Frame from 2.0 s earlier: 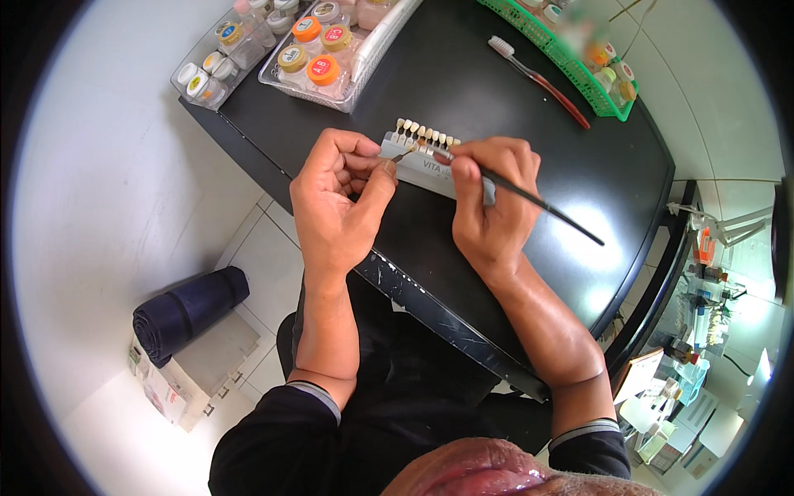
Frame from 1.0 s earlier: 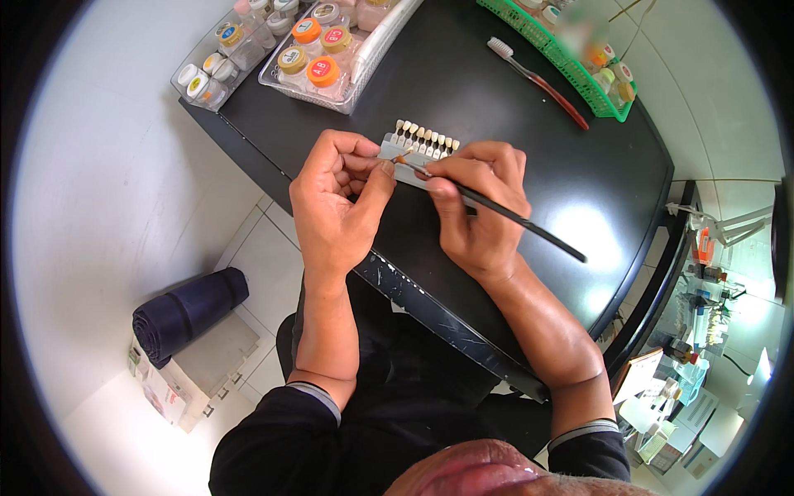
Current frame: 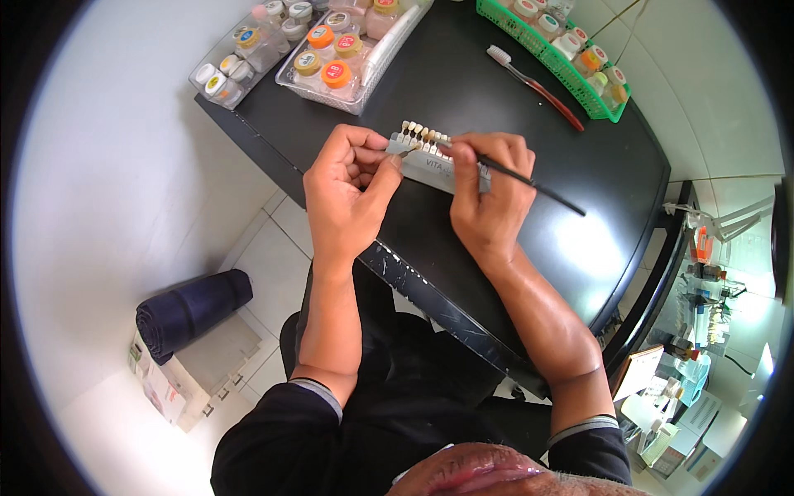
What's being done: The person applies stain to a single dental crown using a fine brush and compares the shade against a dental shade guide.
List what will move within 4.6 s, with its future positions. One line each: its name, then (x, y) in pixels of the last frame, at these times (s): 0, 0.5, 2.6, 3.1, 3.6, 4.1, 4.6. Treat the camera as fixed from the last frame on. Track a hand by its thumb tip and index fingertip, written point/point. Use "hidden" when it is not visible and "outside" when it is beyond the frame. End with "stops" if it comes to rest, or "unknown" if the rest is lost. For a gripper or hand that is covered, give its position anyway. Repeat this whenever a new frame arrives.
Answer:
fine black-handled brush: (509, 174) (514, 167) hidden (476, 149) (520, 115) (497, 127) (491, 131)
tooth shade tab: (407, 151) (384, 127) (411, 140) (416, 145) (479, 133) (467, 150) (464, 155)
left hand: (393, 156)/(382, 143) (372, 136)/(371, 122) (402, 149)/(394, 130) (405, 156)/(400, 131) (430, 178)/(400, 114) (428, 191)/(406, 117) (431, 194)/(408, 119)
right hand: (446, 150)/(451, 150) (461, 142)/(461, 140) (480, 116)/(456, 105) (449, 147)/(437, 133) (498, 116)/(496, 106) (480, 130)/(476, 124) (475, 135)/(471, 128)

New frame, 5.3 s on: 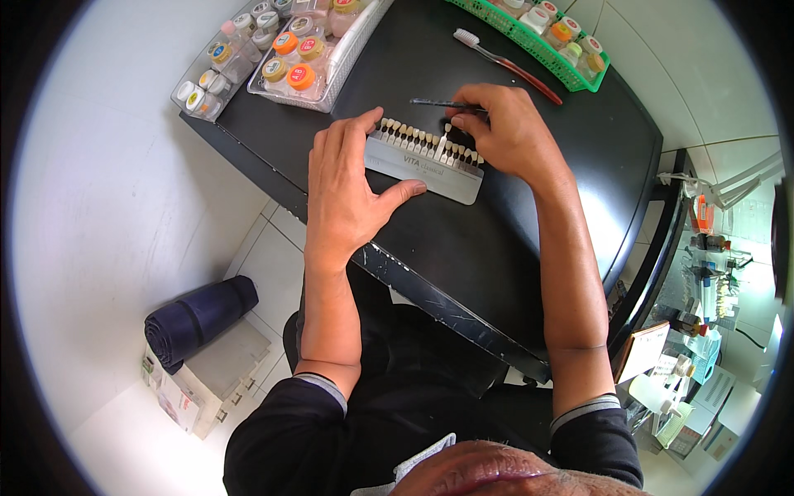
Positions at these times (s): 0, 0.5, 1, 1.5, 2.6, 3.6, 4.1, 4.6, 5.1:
fine black-handled brush: (476, 108) (469, 112) (470, 111) (465, 117) (463, 115) (461, 115) (476, 102) (488, 119) (478, 126)
tooth shade tab: hidden hidden hidden hidden hidden (437, 147) (445, 139) (454, 129) (412, 147)
right hand: (460, 118)/(454, 113) (453, 123)/(448, 117) (453, 123)/(453, 118) (446, 128)/(447, 123) (450, 136)/(457, 135) (446, 140)/(455, 138) (458, 120)/(460, 116) (472, 120)/(469, 108) (437, 142)/(433, 125)

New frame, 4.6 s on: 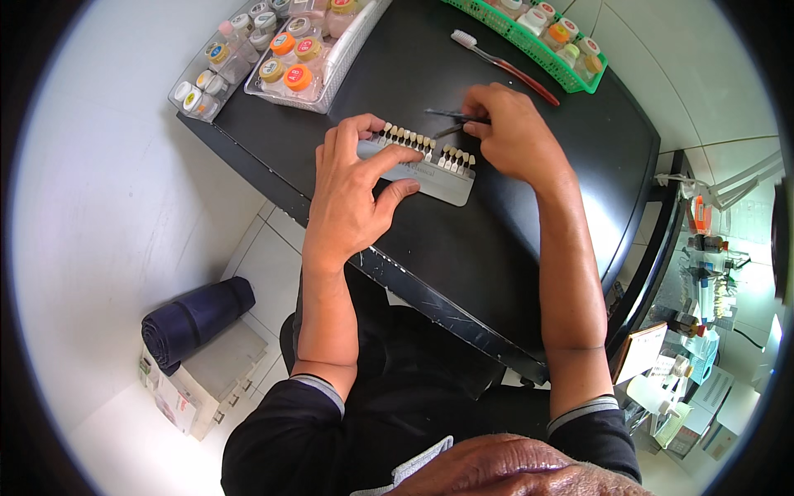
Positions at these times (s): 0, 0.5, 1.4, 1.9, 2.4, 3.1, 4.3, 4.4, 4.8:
fine black-handled brush: (484, 120) (474, 128) (477, 51) (460, 91) (456, 91) (459, 88) (461, 91) (461, 102) (465, 90)
tooth shade tab: (450, 130) (407, 148) (380, 135) (377, 138) stops
left hand: (411, 185)/(412, 156) (402, 159)/(388, 140) (383, 154)/(377, 135) (372, 154)/(377, 130) (368, 157)/(378, 133) (371, 158)/(380, 135) (363, 155)/(373, 135) stops
right hand: (468, 121)/(465, 109) (433, 143)/(429, 126) (446, 64)/(441, 75) (399, 109)/(406, 100) (401, 107)/(407, 103) (399, 103)/(406, 98) (401, 108)/(408, 104) stops

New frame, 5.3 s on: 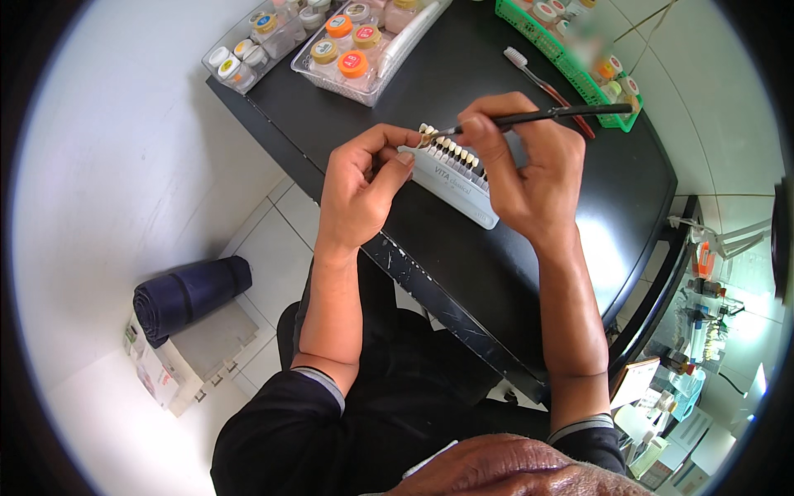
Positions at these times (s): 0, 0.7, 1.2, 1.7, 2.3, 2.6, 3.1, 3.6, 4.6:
fine black-handled brush: (526, 117) (528, 114) (520, 114) (520, 111) (466, 139) (478, 142) (533, 120) (529, 120) (504, 121)
tooth shade tab: (418, 145) (422, 141) (423, 143) (421, 144) (420, 147) (431, 146) (431, 143) (424, 141) (449, 173)
left hand: (408, 157)/(420, 144) (417, 153)/(426, 139) (417, 153)/(425, 138) (417, 153)/(426, 140) (413, 149)/(426, 140) (426, 153)/(429, 146) (420, 153)/(418, 149) (416, 149)/(415, 150) (437, 170)/(431, 171)
right hand: (460, 117)/(468, 115) (462, 119)/(470, 116) (458, 121)/(463, 121) (461, 120)/(467, 119) (465, 147)/(435, 129) (456, 142)/(448, 133) (481, 107)/(472, 98) (468, 112)/(469, 119) (476, 132)/(483, 133)

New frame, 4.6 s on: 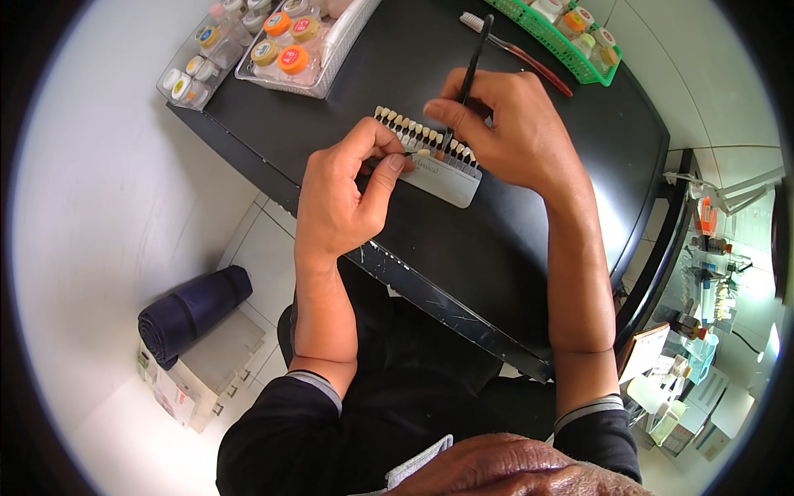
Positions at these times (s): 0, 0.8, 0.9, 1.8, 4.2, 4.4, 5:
fine black-handled brush: (464, 89) (545, 75) (550, 69) (493, 96) (561, 78) (552, 79) (517, 89)
red toothbrush: (519, 52) (531, 67) (527, 64) (483, 123) (529, 90) stops
tooth shade tab: (413, 154) (415, 152) (413, 151) (418, 157) (422, 158) (414, 149) (398, 134)
left hand: (399, 152)/(393, 155) (399, 150)/(391, 157) (397, 150)/(390, 158) (405, 156)/(396, 160) (410, 154)/(399, 158) (402, 150)/(394, 153) (384, 135)/(379, 137)
right hand: (434, 105)/(444, 106) (530, 70)/(530, 56) (533, 69)/(532, 59) (477, 105)/(484, 101) (526, 69)/(532, 75) (523, 63)/(539, 78) (481, 97)/(504, 80)

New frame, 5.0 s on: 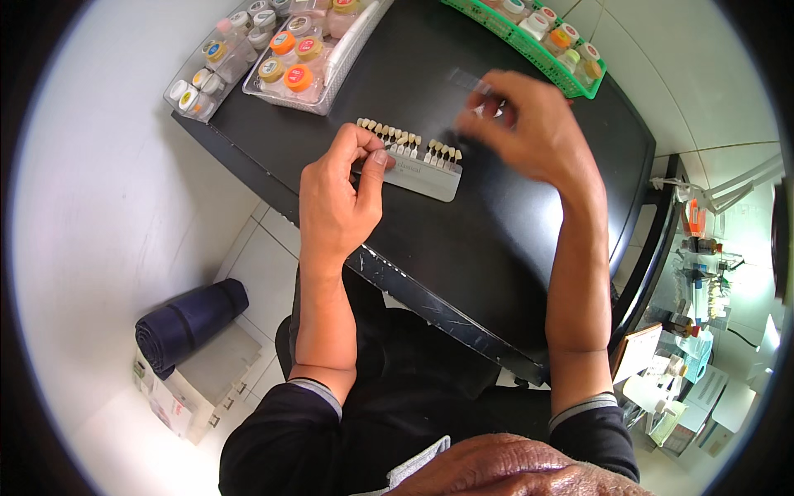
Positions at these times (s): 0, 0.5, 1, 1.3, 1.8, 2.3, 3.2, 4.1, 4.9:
fine black-handled brush: (506, 105) (454, 133) (474, 118) (453, 124) (492, 105) (478, 116) (468, 121) (458, 129) (485, 111)
tooth shade tab: (396, 149) (390, 146) (395, 148) (399, 148) (432, 132) (434, 146) (432, 152) hidden hidden
tooth shade tab: hidden hidden hidden hidden hidden hidden hidden (435, 154) (454, 144)
left hand: (382, 150)/(377, 152) (381, 147)/(375, 147) (381, 147)/(376, 150) (387, 156)/(379, 153) (403, 174)/(362, 124) (409, 183)/(373, 128) stops
right hand: (473, 114)/(494, 97) (433, 188)/(443, 132) (428, 148)/(430, 123) (411, 152)/(411, 134) (453, 119)/(452, 106) (448, 131)/(444, 118) (446, 137)/(447, 131) (452, 145)/(450, 143) (471, 120)/(471, 111)

